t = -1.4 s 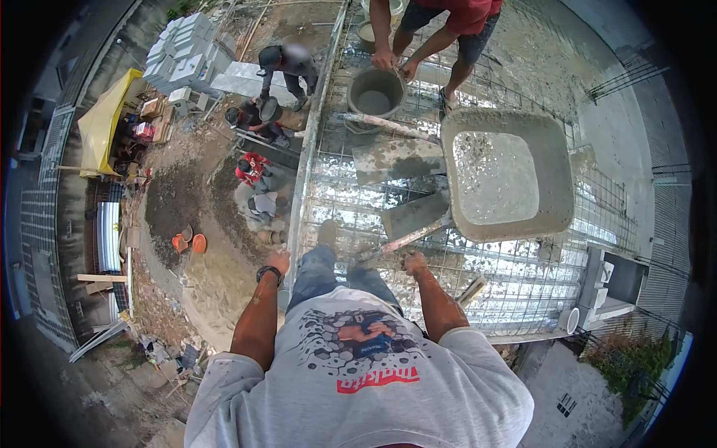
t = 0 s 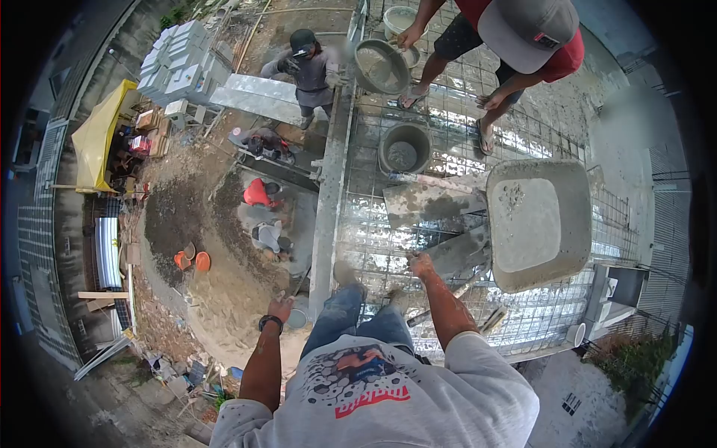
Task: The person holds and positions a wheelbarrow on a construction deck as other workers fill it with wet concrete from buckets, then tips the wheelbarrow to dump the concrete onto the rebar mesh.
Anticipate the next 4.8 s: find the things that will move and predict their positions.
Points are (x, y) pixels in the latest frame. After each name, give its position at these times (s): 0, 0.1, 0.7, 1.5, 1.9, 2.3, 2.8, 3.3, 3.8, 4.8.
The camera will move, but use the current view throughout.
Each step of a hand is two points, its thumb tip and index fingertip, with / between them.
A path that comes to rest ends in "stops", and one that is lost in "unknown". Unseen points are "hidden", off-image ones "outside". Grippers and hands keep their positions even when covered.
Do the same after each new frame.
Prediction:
left hand: (293, 299)/(283, 294) (290, 293)/(280, 288) (296, 272)/(294, 272) (306, 257)/(304, 254) (293, 280)/(294, 281) (303, 279)/(299, 278) (320, 255)/(314, 255) (325, 247)/(321, 247) (316, 266)/(310, 263) (307, 263)/(304, 260)
right hand: (406, 255)/(409, 256) (397, 248)/(398, 248) (408, 240)/(414, 241) (410, 214)/(411, 217) (403, 230)/(403, 234) (404, 230)/(402, 231) (413, 205)/(412, 205) (413, 192)/(410, 193) (410, 214)/(409, 216) (417, 248)/(416, 249)

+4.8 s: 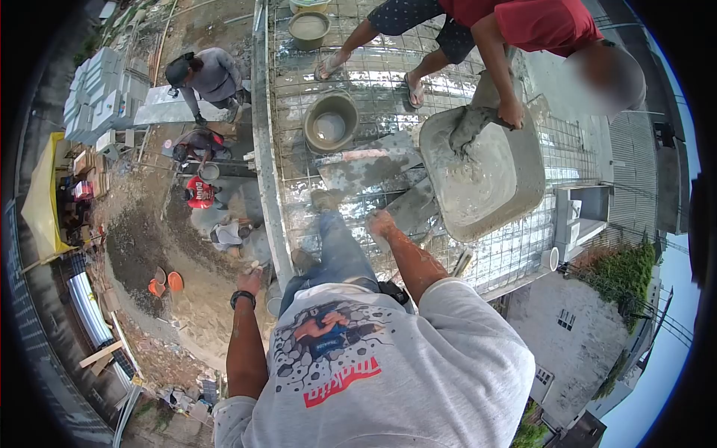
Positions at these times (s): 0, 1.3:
left hand: (260, 269)/(256, 265) (300, 235)/(299, 237)
right hand: (366, 220)/(366, 220) (349, 128)/(362, 136)

